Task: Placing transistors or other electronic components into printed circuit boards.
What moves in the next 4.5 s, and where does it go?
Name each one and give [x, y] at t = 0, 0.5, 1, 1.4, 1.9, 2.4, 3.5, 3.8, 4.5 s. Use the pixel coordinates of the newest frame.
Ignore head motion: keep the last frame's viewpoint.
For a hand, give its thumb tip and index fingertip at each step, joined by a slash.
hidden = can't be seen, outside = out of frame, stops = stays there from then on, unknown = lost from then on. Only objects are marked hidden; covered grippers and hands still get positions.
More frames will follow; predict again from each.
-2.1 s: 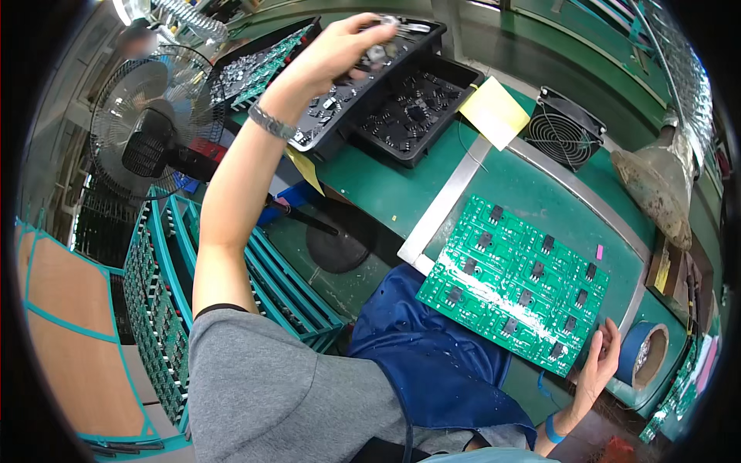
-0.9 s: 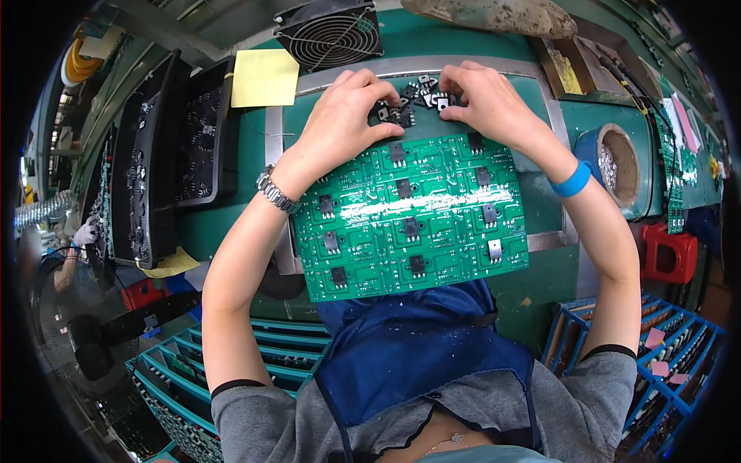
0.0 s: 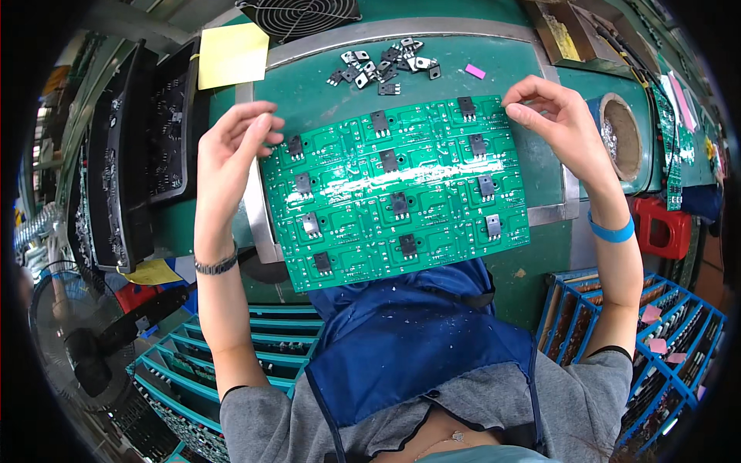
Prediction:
silver-backed transistor: [470, 93] [492, 110] [488, 105] [477, 113] [477, 111] [491, 113] [491, 113] [491, 113] hidden
silver-backed transistor: hidden [271, 138] [265, 137] [263, 145] [262, 148] hidden [312, 140] [312, 141] [315, 136]
left hand: [267, 118]/[273, 107] [262, 133]/[276, 117] [255, 138]/[267, 120] [256, 145]/[262, 130] [249, 147]/[253, 137] [272, 135]/[275, 123] [312, 128]/[312, 118] [316, 132]/[319, 123] [307, 148]/[307, 123]
right hand: [508, 110]/[510, 104] [489, 97]/[491, 95] [481, 95]/[483, 91] [470, 103]/[471, 98] [469, 103]/[471, 81] [492, 96]/[490, 79] [469, 70]/[473, 57] [471, 70]/[475, 57] [434, 73]/[439, 57]

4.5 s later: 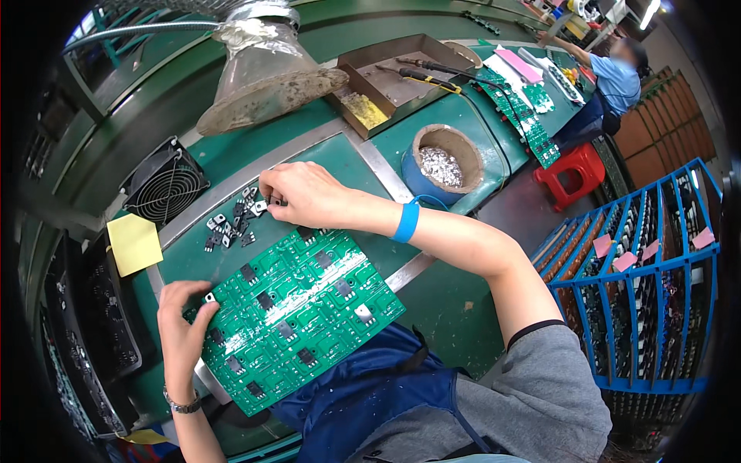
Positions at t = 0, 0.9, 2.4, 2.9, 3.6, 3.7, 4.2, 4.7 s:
silver-backed transistor: [278, 199] [295, 243] [261, 269] [258, 268] stops
silver-backed transistor: hidden hidden [205, 276] [204, 290] [217, 323] [217, 331] [227, 330] [226, 329]
silver-backed transistor: hidden hidden hidden hidden hidden [243, 236] [262, 223] [268, 231]
left hand: [211, 307]/[203, 288] [227, 234]/[216, 221] [199, 272]/[199, 259] [200, 288]/[201, 274] [214, 317]/[211, 306] [216, 320]/[216, 313] [226, 323]/[220, 314] [227, 319]/[224, 312]
right hand: [275, 208]/[273, 192] [308, 234]/[310, 221] [256, 259]/[260, 248] [257, 257]/[257, 246] [250, 238]/[247, 220] [249, 237]/[247, 222] [265, 211]/[263, 205] [268, 223]/[271, 214]

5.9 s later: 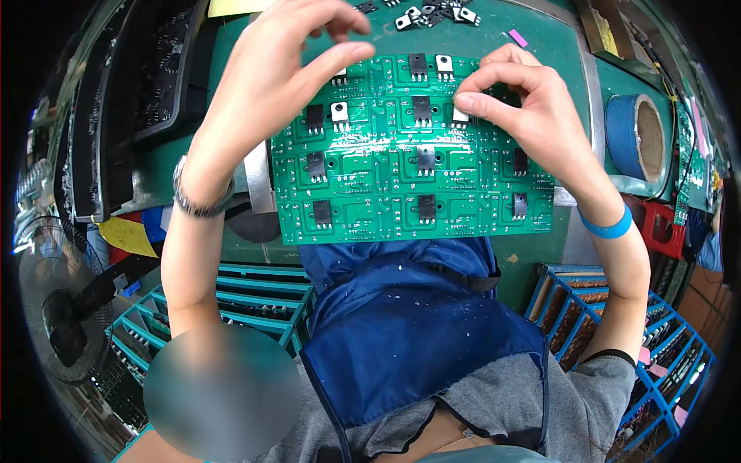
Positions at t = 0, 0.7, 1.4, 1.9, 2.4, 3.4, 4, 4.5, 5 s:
silver-backed transistor: [461, 113] [449, 112] [450, 111] [435, 106] [448, 108] stops
silver-backed transistor: hidden [404, 26] [391, 18] [360, 23] [401, 57] [391, 99] [380, 107] stops
silver-backed transistor: hidden hidden hidden hidden [476, 19] [544, 122] [537, 118] stops
left hand: [355, 44]/[355, 18] [409, 35]/[405, 13] [393, 32]/[390, 15] [362, 37]/[358, 15] [387, 64]/[401, 53] [377, 94]/[394, 86] [370, 99]/[384, 90] [368, 104]/[381, 93] [370, 108]/[383, 94]
right hand: [462, 105]/[467, 93] [450, 103]/[455, 91] [452, 104]/[458, 92] [441, 101]/[451, 71] [485, 29]/[481, 12] [543, 114]/[545, 111] [534, 110]/[535, 103] stops

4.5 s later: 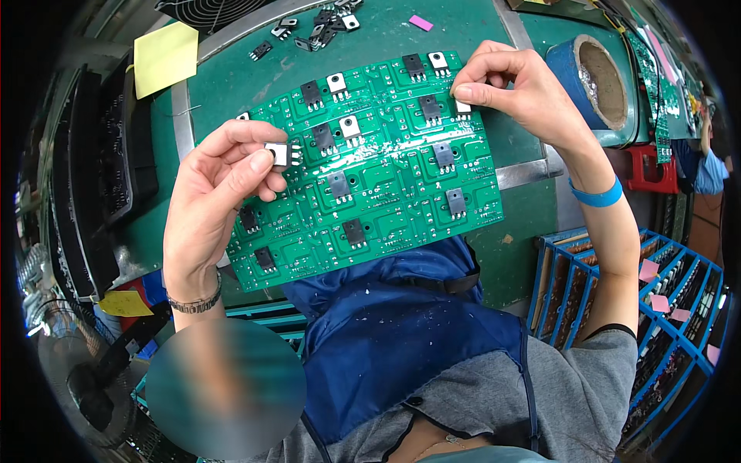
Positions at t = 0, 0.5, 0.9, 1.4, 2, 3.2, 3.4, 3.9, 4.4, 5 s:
silver-backed transistor: [278, 154] [280, 156] [280, 158] [281, 161] [265, 200] [269, 210] stops
silver-backed transistor: hidden hidden hidden hidden [378, 25] [423, 46] [422, 52] [406, 111] [393, 169] [368, 179]
right hand: [456, 96]/[457, 90] [451, 92]/[453, 87] [451, 101]/[454, 86] [445, 57]/[447, 27] [388, 30]/[391, 15] [438, 42]/[428, 29] [437, 44]/[426, 30] [420, 99]/[413, 75] [397, 154]/[402, 138] [369, 168]/[373, 151]

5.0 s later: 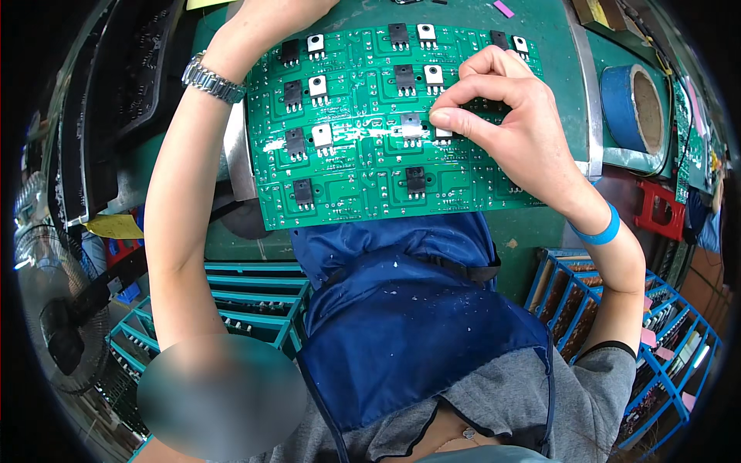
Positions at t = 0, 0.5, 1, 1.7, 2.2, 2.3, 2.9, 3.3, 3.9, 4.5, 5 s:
silver-backed transistor: hidden [335, 20] [360, 139] [330, 193] [327, 191] [329, 192] [329, 189] [330, 192] [326, 186] stops
silver-backed transistor: hidden hidden hidden outside [506, 6] [510, 8] [514, 37] [512, 63] [483, 176] [445, 183] [448, 179]
left hand: outside [329, 14]/[327, 2] [352, 134]/[352, 113] [323, 181]/[328, 170] [324, 179]/[326, 168] [325, 181]/[328, 169] [327, 179]/[329, 168] [325, 188]/[330, 170] [376, 24]/[373, 2] outside [378, 8]/[374, 6]
right hand: [440, 121]/[446, 106] [443, 126]/[452, 97] outside outside outside [515, 1]/[507, 3] [524, 30]/[508, 21] [521, 58]/[510, 40] [490, 167]/[492, 153] [445, 172]/[454, 163] [447, 164]/[456, 156]

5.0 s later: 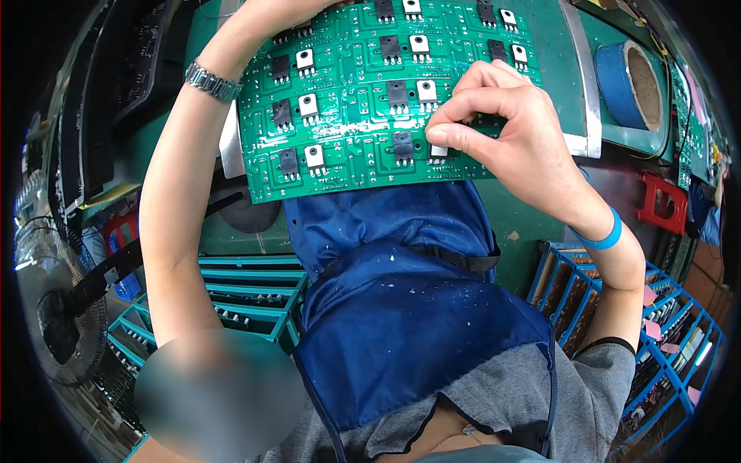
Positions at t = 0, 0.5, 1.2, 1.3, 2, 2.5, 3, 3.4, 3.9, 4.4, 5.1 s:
silver-backed transistor: hidden hidden outside [493, 9] [542, 137] [536, 151] [529, 146] [528, 147] [528, 140] [531, 150] [531, 150]
silver-backed transistor: hidden hidden hidden hidden hidden hidden hidden hidden hidden outside [544, 94]
left hand: outside outside outside outside [269, 18]/[268, 1] [217, 82]/[221, 71] [221, 82]/[224, 74] [219, 84]/[224, 76] [221, 83]/[224, 75] [229, 88]/[232, 82] [223, 92]/[228, 84]
right hand: [437, 133]/[447, 126] [437, 147]/[443, 118] outside outside [543, 131]/[545, 121] [534, 141]/[533, 132] [523, 135]/[524, 130] [522, 138]/[525, 129] [525, 147]/[548, 113] outside [544, 82]/[542, 80]

